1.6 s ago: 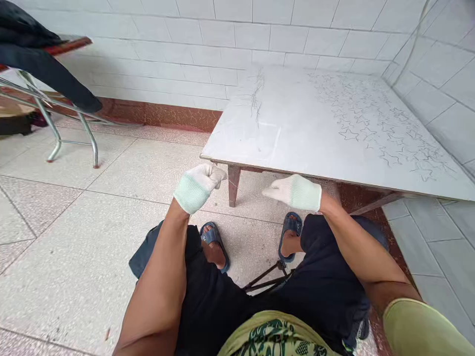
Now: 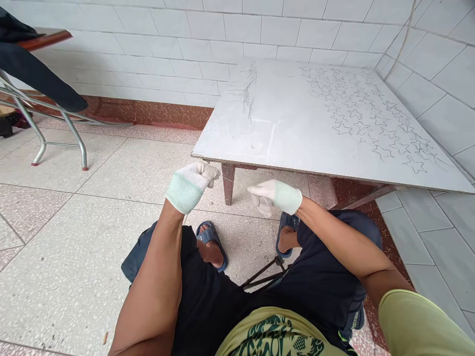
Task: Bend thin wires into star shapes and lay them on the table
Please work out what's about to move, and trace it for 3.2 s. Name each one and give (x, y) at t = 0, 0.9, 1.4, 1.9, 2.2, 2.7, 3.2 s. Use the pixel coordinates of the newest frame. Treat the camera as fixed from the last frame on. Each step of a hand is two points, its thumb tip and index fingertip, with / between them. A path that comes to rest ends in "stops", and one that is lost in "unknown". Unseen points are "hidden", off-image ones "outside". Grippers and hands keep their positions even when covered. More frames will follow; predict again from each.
thin metal wire: (229, 180) (227, 180) (223, 184) (224, 182) (236, 190) (236, 180) (238, 175)
right hand: (243, 191)/(255, 207) (249, 186)/(263, 204) (242, 201)/(257, 215) (251, 184)/(259, 197) (243, 198)/(252, 209) (248, 187)/(258, 202) (250, 186)/(254, 194)

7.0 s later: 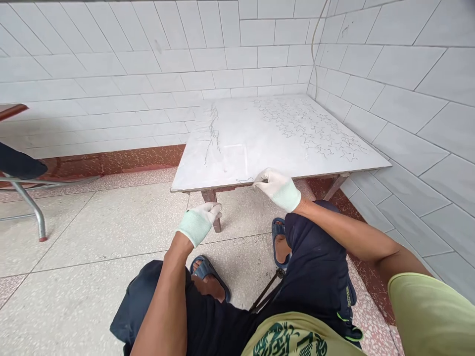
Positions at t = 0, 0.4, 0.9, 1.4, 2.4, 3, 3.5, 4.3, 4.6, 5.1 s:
thin metal wire: (246, 180) (218, 194) (221, 196) (224, 197) (229, 200) (229, 200) (229, 204) (229, 198) (230, 200) (226, 191)
left hand: (221, 202)/(224, 207) (213, 198)/(217, 202) (216, 197)/(220, 200) (211, 204)/(222, 202) (226, 206)/(231, 209) (226, 211)/(227, 204) (222, 209)/(226, 207) (219, 212)/(223, 205) (217, 216)/(224, 210) (218, 206)/(215, 195)
right hand: (256, 181)/(255, 185) (223, 193)/(225, 195) (228, 193)/(228, 196) (228, 193)/(229, 197) (229, 193)/(241, 205) (228, 193)/(236, 200) (228, 199)/(237, 212) (228, 191)/(235, 199) (228, 189)/(234, 199) (229, 182)/(235, 193)

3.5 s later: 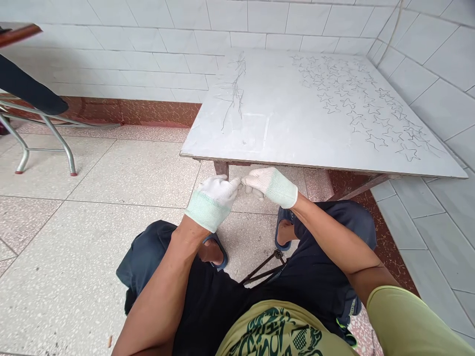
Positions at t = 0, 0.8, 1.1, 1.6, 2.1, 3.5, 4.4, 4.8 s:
thin metal wire: (242, 182) (242, 175) (243, 177) (240, 166) (240, 171) (234, 181) (235, 189) (233, 191)
left hand: (233, 185)/(237, 184) (229, 188)/(234, 180) (226, 192)/(235, 186) (229, 181)/(227, 168) (225, 180)/(227, 184) (220, 184)/(229, 182) (231, 190)/(230, 196) (226, 189)/(232, 191)
right hand: (241, 177)/(249, 193) (243, 167)/(249, 178) (244, 165)/(249, 178) (247, 157)/(251, 172) (247, 160)/(253, 173) (232, 181)/(238, 193) (235, 191)/(242, 203) (230, 195)/(237, 204)

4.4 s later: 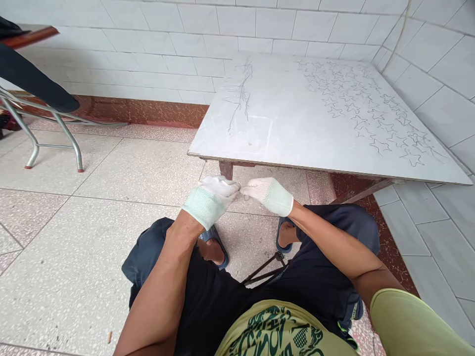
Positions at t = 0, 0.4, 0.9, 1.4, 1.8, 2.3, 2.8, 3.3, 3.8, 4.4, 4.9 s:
thin metal wire: (240, 189) (238, 190) (238, 192) (236, 194) (235, 193) (232, 195) (233, 192) (233, 189) (231, 196) (233, 187) (235, 195)
left hand: (236, 189)/(235, 195) (231, 189)/(236, 190) (233, 194)/(234, 191) (225, 194)/(227, 193) (226, 194)/(228, 196) (230, 194)/(232, 196) (225, 189)/(226, 191) (217, 186)/(220, 184) (219, 192)/(221, 192) (211, 189)/(210, 193) (215, 192)/(214, 195)
right hand: (240, 190)/(246, 202) (236, 194)/(242, 203) (241, 196)/(251, 209) (242, 202)/(247, 204) (238, 201)/(238, 201) (238, 205)/(239, 207) (237, 196)/(243, 199) (245, 193)/(248, 200) (238, 205)/(257, 213) (252, 181)/(268, 209) (243, 208)/(255, 216)

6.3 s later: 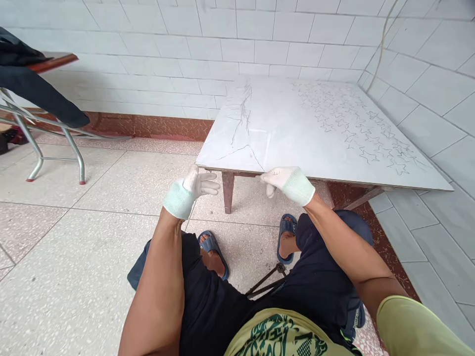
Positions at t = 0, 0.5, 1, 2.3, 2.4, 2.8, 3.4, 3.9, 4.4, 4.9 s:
thin metal wire: (247, 146) (246, 125) hidden (241, 132) stops
thin metal wire: hidden hidden hidden (287, 160) (286, 162) (291, 173) (246, 186) (236, 181) (241, 187) (241, 189)
left hand: (197, 163)/(217, 178) (223, 182)/(219, 192) (222, 192)/(213, 203) (227, 204)/(220, 209) (228, 205)/(220, 210) (237, 204)/(232, 208) (242, 190)/(246, 188) (232, 180)/(235, 185) (237, 177)/(246, 193) (240, 182)/(242, 196)
right hand: (258, 175)/(265, 188) (238, 131)/(243, 137) unknown

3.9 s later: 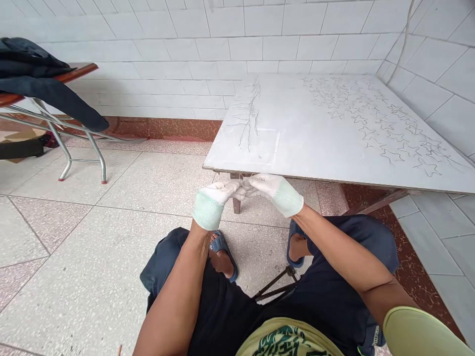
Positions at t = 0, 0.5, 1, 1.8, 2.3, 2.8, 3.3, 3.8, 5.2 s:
thin metal wire: (244, 184) (250, 190) (250, 192) (256, 193) (253, 191) (253, 192) (255, 194) (258, 195) (257, 182)
left hand: (241, 183)/(243, 187) (246, 181)/(254, 196) (248, 185)/(250, 199) (254, 197)/(245, 215) (251, 198)/(235, 218) (248, 189)/(245, 215) (255, 195)/(249, 214) (261, 202)/(265, 212) (247, 193)/(248, 186)
right hand: (244, 179)/(244, 186) (255, 185)/(255, 193) (254, 186)/(255, 195) (262, 185)/(260, 189) (260, 185)/(259, 191) (263, 187)/(254, 195) (262, 189)/(252, 194) (262, 189)/(254, 195) (269, 179)/(262, 183)

